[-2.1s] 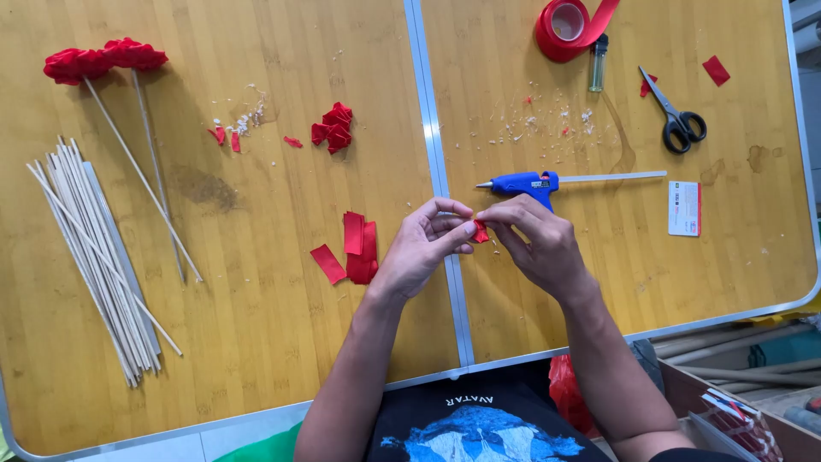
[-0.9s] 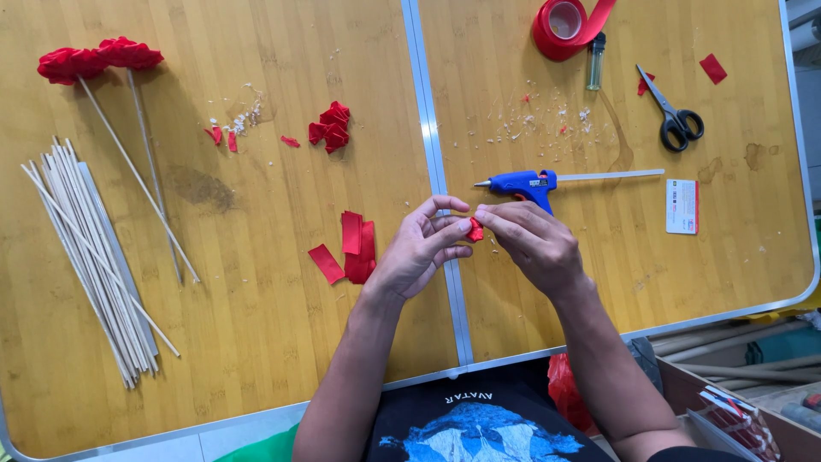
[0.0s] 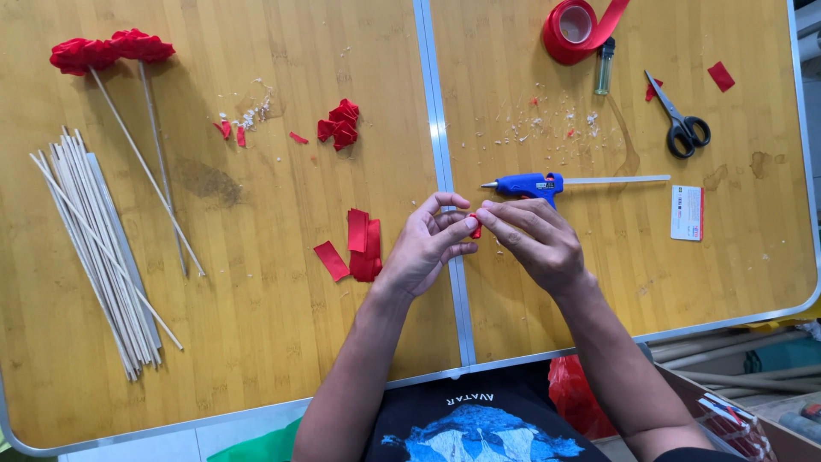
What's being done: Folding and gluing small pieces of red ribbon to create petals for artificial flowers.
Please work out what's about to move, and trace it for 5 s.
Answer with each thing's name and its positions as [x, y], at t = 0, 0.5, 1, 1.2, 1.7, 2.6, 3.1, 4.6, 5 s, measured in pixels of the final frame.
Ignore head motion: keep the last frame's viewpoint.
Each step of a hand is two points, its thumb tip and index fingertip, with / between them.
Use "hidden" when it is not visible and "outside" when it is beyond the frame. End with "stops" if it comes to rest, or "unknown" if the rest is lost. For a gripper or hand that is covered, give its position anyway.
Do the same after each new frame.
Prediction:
folded red ribbon petal: [475, 228] [468, 222] [457, 215] [453, 214] [453, 214] [458, 213] [455, 198] [454, 203] [329, 165]
left hand: [475, 221]/[469, 204] [469, 218]/[450, 209] [464, 219]/[436, 219] [462, 218]/[433, 220] [459, 215]/[429, 226] [465, 215]/[435, 225] [453, 198]/[433, 204] [449, 200]/[433, 197] [331, 163]/[314, 155]
right hand: [495, 225]/[477, 217] [520, 206]/[516, 210] [510, 208]/[501, 234] [496, 202]/[487, 218] [466, 214]/[465, 207] [539, 198]/[542, 205] [486, 202]/[489, 180] [497, 197]/[494, 191] [523, 194]/[511, 220]

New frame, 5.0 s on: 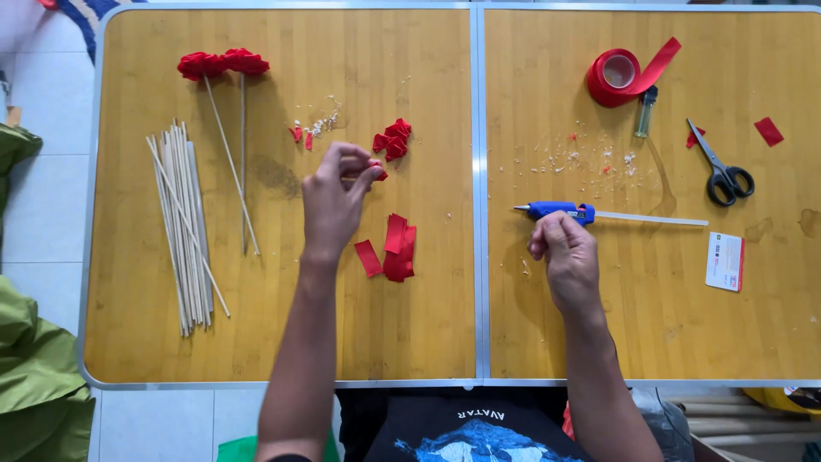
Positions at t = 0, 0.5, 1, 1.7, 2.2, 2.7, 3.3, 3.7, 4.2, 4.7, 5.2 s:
folded red ribbon petal: [378, 171] [401, 148] hidden hidden hidden hidden hidden hidden hidden hidden hidden
small red ribbon strip: [395, 234] [395, 234] [395, 234] [395, 234] [390, 242] [379, 238] [368, 226] [366, 223] [382, 225] [487, 193] [479, 192]
blue hot glue gun: [562, 212] [562, 212] [562, 212] [562, 212] [562, 212] [577, 216] [627, 179] [614, 164] [670, 165] [607, 188] [568, 188]
left hand: [380, 169]/[367, 161] [396, 170]/[405, 141] [390, 159]/[391, 141] [368, 208]/[377, 202] [394, 232]/[393, 228] [380, 232]/[377, 207] [357, 217]/[357, 207] [355, 212]/[352, 205] [369, 217]/[368, 209] [477, 184]/[473, 162] [468, 180]/[460, 171]
right hand: [550, 217]/[536, 240] [554, 227]/[540, 248] [529, 230]/[526, 225] [492, 247]/[479, 246] [505, 253]/[504, 248] [591, 237]/[599, 228] [622, 195]/[643, 174] [611, 181]/[616, 171] [658, 181]/[687, 161] [593, 215]/[583, 192] [553, 224]/[544, 190]

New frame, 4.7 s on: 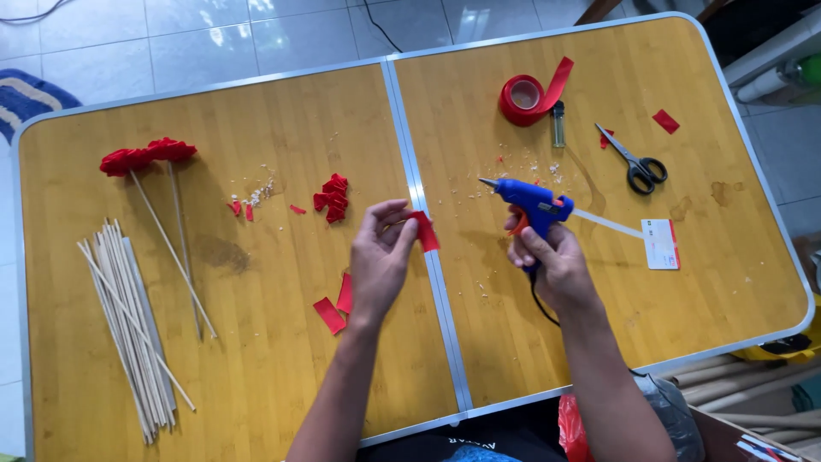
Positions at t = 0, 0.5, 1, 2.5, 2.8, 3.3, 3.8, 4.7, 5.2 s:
small red ribbon strip: [423, 230] [417, 229] [431, 238] [442, 239] [441, 236] [447, 237] [445, 247] [456, 246] [454, 253]
blue hot glue gun: [532, 203] [497, 208] [517, 220] [498, 233] [501, 224] [506, 220] [497, 222] [499, 213] [500, 213]
left hand: [412, 224]/[404, 204] [403, 220]/[396, 213] [419, 229]/[411, 222] [438, 238]/[429, 225] [436, 234]/[427, 226] [446, 241]/[430, 226] [448, 252]/[447, 242] stops
right hand: [525, 230]/[513, 210] [491, 246]/[477, 214] [479, 236]/[492, 237] [453, 256]/[474, 234] [461, 249]/[478, 235] [465, 243]/[482, 229] [457, 249]/[474, 233] [465, 242]/[479, 227] [464, 241]/[479, 225]

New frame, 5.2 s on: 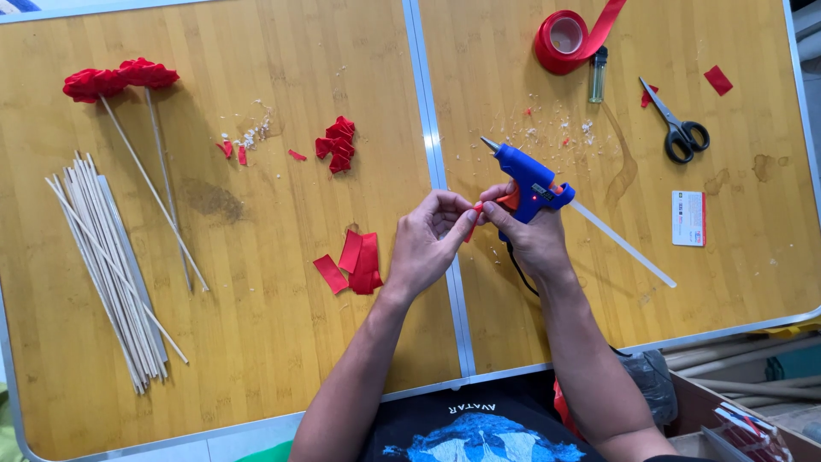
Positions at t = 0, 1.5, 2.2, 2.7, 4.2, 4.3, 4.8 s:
small red ribbon strip: [473, 219] [462, 212] [465, 214] [463, 213] [440, 197] [440, 197] [448, 199]
blue hot glue gun: [531, 178] [536, 216] [536, 217] [542, 214] [541, 216] [535, 218] [517, 219]
left hand: [475, 215]/[475, 208] [461, 204]/[453, 194] [461, 204]/[455, 193] [459, 205]/[454, 194] [437, 194]/[431, 184] [437, 194]/[433, 185] [446, 198]/[436, 186]
right hand: [484, 206]/[502, 189] [542, 216]/[517, 238] [540, 220]/[520, 248] [540, 215]/[520, 234] [503, 262]/[512, 229] [501, 258]/[507, 232] [508, 222]/[494, 240]

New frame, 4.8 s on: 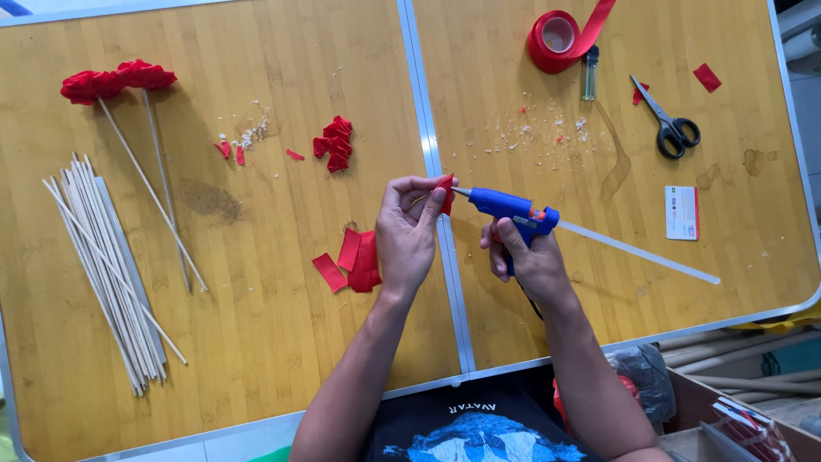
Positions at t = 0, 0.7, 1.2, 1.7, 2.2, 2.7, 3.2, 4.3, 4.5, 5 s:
small red ribbon strip: [445, 194] [450, 196] [452, 184] [442, 193] [458, 204] [469, 213] [463, 214] [459, 214] [457, 213] [448, 198]
blue hot glue gun: [513, 212] [513, 212] [514, 213] [547, 182] [530, 183] stops
left hand: [443, 192]/[432, 181] [446, 194]/[439, 188] [447, 198]/[445, 192] [434, 188]/[426, 181] [455, 197]/[445, 187] [468, 208]/[460, 196] [461, 205]/[451, 193] [458, 201]/[448, 191] [455, 199]/[446, 190] [456, 201]/[436, 190]
right hand: [505, 215]/[490, 234] [501, 215]/[499, 254] [495, 216]/[490, 256] [556, 181]/[554, 205] [519, 202]/[518, 189] [477, 202]/[474, 193] [472, 200]/[473, 195] [478, 203]/[466, 202] [479, 206]/[463, 204] [478, 201]/[468, 193]

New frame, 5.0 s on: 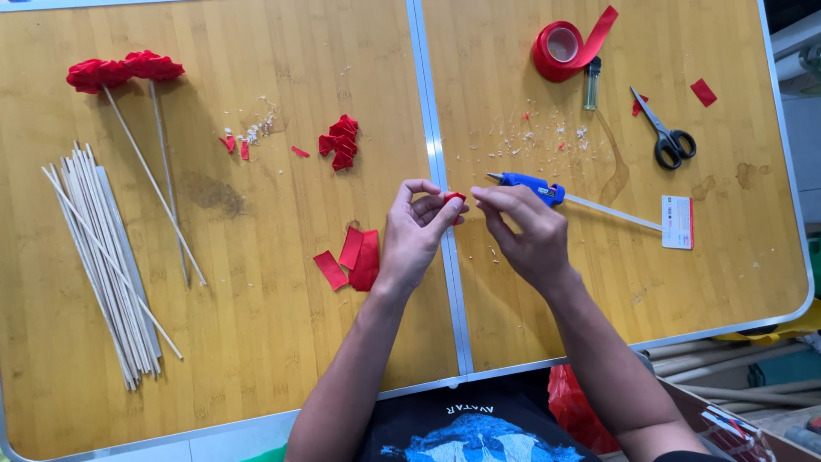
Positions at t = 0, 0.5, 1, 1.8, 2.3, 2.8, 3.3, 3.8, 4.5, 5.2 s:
small red ribbon strip: [453, 199] [444, 199] [461, 194] [467, 217] [445, 198] [444, 189] [469, 209] [478, 217] [479, 219] [472, 206]
blue hot glue gun: [532, 187] [532, 187] [532, 187] [532, 187] [535, 190] [576, 197] [538, 210] [524, 220] [519, 203] [540, 199]
left hand: [461, 202]/[441, 191] [452, 198]/[422, 202] [445, 186]/[438, 178] [472, 207]/[467, 195] [438, 185]/[445, 173] [432, 185]/[432, 170] [465, 205]/[462, 191] [482, 215]/[478, 201] [492, 231]/[483, 207] [478, 212]/[467, 196]
right hand: [484, 202]/[474, 193] [476, 188]/[476, 179] [476, 183]/[473, 183] [472, 205]/[470, 205] [534, 217]/[564, 210] [557, 221]/[562, 200] [499, 225]/[530, 185] [482, 237]/[512, 196] [487, 222]/[515, 172] [503, 224]/[536, 182]

